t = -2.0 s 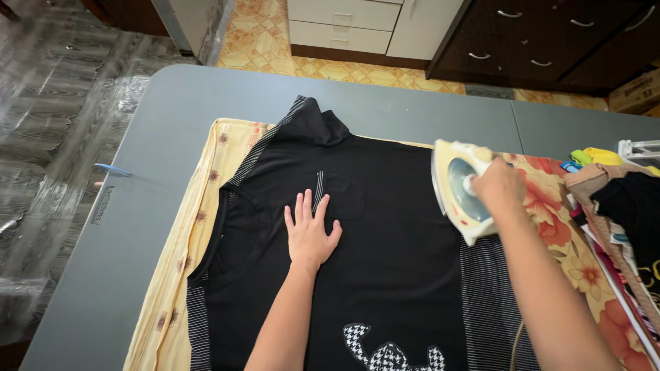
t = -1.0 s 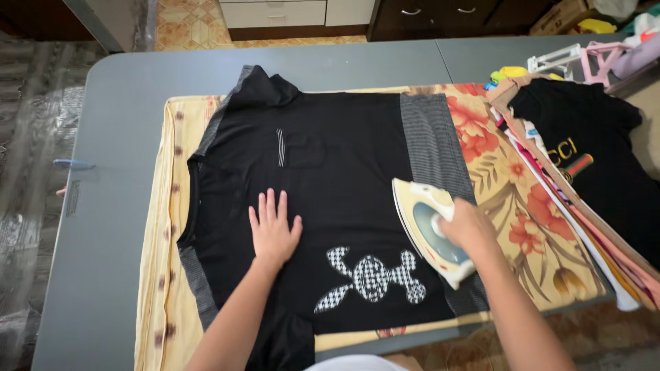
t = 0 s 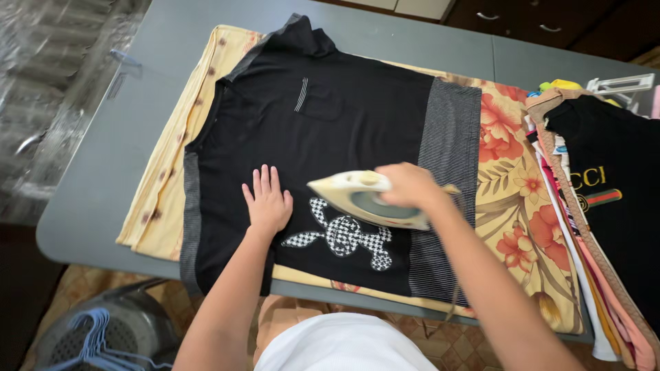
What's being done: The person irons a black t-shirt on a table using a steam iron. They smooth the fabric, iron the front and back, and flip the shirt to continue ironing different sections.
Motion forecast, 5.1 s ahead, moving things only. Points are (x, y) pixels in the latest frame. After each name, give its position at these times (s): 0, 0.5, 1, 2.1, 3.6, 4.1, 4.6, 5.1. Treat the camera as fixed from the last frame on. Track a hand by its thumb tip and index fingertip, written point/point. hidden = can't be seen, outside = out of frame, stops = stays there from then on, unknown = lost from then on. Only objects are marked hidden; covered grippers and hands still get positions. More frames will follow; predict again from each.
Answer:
cream and blue steam iron: (373, 199) (398, 217) (392, 233) (393, 261) (424, 275) (474, 304) (434, 206) (437, 235)
left hand: (287, 193)/(272, 168) (366, 294)/(367, 279) (391, 294)/(390, 289) (282, 262)/(284, 246) (373, 216)/(367, 197) (387, 236)/(383, 206) (389, 251)/(386, 215) (389, 249)/(387, 213)
right hand: (377, 198)/(378, 183) (404, 211)/(402, 203) (400, 225)/(398, 216) (396, 253)/(401, 243) (439, 277)/(435, 265) (478, 306)/(491, 298) (440, 191)/(460, 188) (447, 227)/(465, 223)

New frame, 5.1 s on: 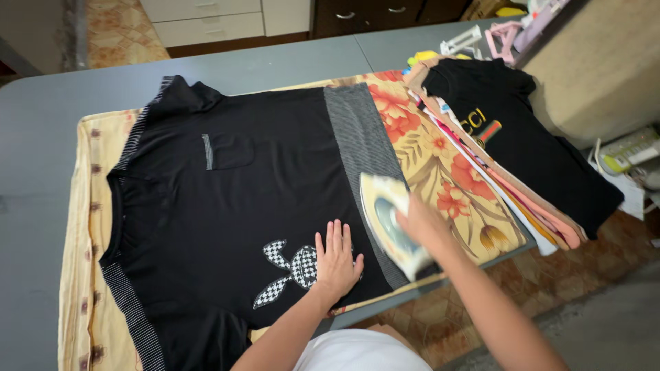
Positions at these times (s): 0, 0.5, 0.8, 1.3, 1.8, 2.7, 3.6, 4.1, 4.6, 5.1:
cream and blue steam iron: (395, 224) (443, 254) (394, 213) (382, 186) (366, 119) (391, 181) (389, 119) (389, 203) (414, 199) (422, 214)
left hand: (361, 257)/(345, 225) (363, 252)/(345, 219) (350, 211)/(328, 183) (337, 172)/(318, 151) (335, 166)/(317, 144) (333, 165)/(316, 143) (334, 167)/(317, 144) (348, 206)/(332, 180) (364, 242)/(348, 212) (363, 243)/(347, 213)
right hand: (399, 213)/(412, 203) (446, 244)/(464, 238) (398, 204)/(411, 195) (383, 173)/(397, 165) (362, 103)/(376, 96) (395, 172)/(406, 164) (388, 104)/(401, 93) (392, 194)/(403, 184) (414, 189)/(430, 177) (424, 201)/(442, 193)

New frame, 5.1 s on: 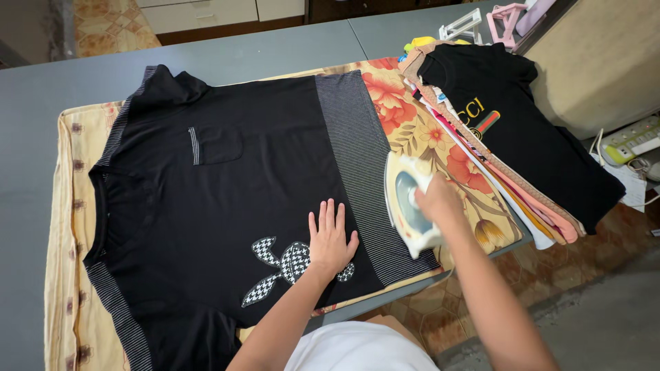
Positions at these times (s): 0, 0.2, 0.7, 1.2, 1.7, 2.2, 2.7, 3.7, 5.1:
cream and blue steam iron: (415, 204) (416, 205) (400, 242) (438, 262) (442, 271) (429, 280) (342, 224) (288, 220) (322, 244)
left hand: (355, 233)/(339, 204) (356, 234)/(342, 205) (305, 252)/(293, 237) (276, 260)/(268, 254) (277, 257)/(271, 251) (280, 260)/(272, 254) (311, 259)/(276, 256) (226, 250)/(175, 251) (204, 237)/(161, 233)
right hand: (416, 191)/(435, 182) (420, 193)/(428, 182) (411, 234)/(407, 224) (455, 250)/(440, 252) (458, 261)/(444, 261) (443, 268)/(434, 265) (336, 212)/(338, 194) (287, 212)/(288, 198) (323, 236)/(329, 222)

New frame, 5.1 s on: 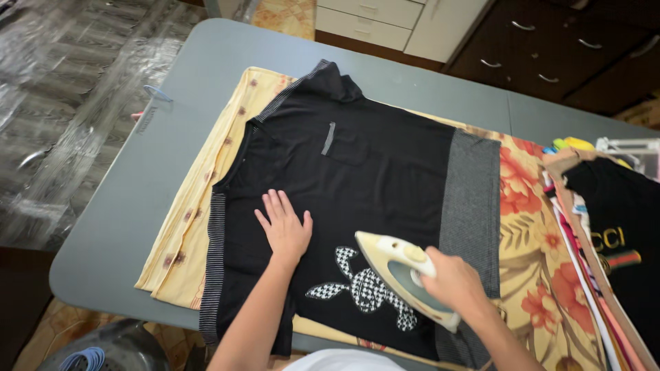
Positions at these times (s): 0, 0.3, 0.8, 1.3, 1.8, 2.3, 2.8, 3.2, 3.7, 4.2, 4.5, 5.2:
cream and blue steam iron: (408, 278) (347, 198) (353, 223) (363, 230) (431, 174) (415, 204) (414, 151) (406, 140) (444, 224) (460, 151) (464, 171) (413, 141)
left hand: (305, 213)/(277, 191) (308, 212)/(285, 189) (298, 205)/(281, 186) (297, 202)/(280, 187) (359, 200)/(345, 176) (362, 196)/(348, 172) (362, 197)/(348, 172) (387, 193)/(373, 166) (395, 194)/(377, 168) (402, 198)/(398, 172) (402, 199)/(398, 173) (367, 180)/(357, 154)
right hand: (414, 271)/(424, 262) (350, 188)/(358, 177) (355, 215)/(358, 203) (368, 228)/(369, 215) (437, 164)/(448, 158) (422, 196)/(435, 189) (414, 139)/(427, 131) (400, 115)/(421, 116) (446, 213)/(464, 214) (460, 128)/(476, 131) (467, 154)/(488, 159) (409, 121)/(426, 121)

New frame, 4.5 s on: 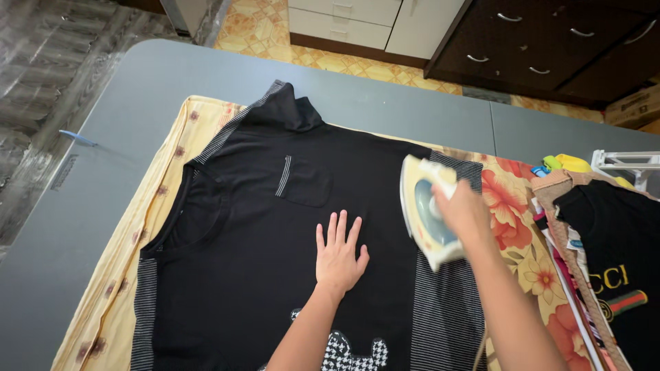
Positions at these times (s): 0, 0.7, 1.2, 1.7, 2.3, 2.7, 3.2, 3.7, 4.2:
cream and blue steam iron: (433, 210) (372, 182) (356, 167) (397, 235) (438, 200) (471, 198) (491, 222) (463, 351) (453, 321)
left hand: (364, 250)/(358, 219) (323, 229)/(310, 200) (321, 228)/(308, 199) (321, 229)/(308, 200) (323, 230)/(310, 201) (323, 229)/(310, 200) (324, 231)/(312, 202) (326, 236)/(307, 205) (395, 346)/(397, 306)
right hand: (434, 192)/(459, 195) (365, 161)/(386, 157) (348, 147)/(368, 142) (391, 216)/(412, 215) (436, 178)/(452, 178) (472, 174)/(496, 177) (497, 199)/(521, 201) (464, 332)/(478, 328) (459, 309)/(470, 305)

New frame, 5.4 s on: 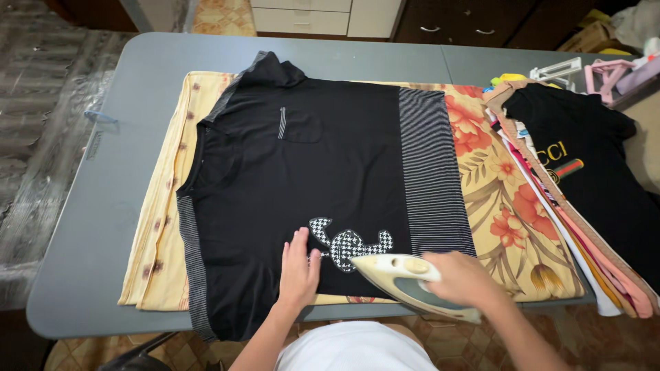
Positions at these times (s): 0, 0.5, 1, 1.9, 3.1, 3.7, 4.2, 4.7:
cream and blue steam iron: (415, 282) (418, 273) (402, 225) (472, 190) (545, 169) (541, 182) stops
left hand: (315, 252)/(304, 230) (279, 242)/(280, 228) (353, 213)/(336, 200) (403, 211)/(396, 187) (403, 211)/(398, 188) (391, 221)/(379, 191) (322, 192)/(295, 166) (255, 121)/(226, 108)
right hand: (423, 282)/(423, 271) (428, 277)/(423, 261) (401, 215)/(403, 204) (475, 182)/(481, 174) (534, 185)/(541, 183) (496, 219)/(517, 222) (367, 201)/(385, 178) (417, 134)/(429, 120)

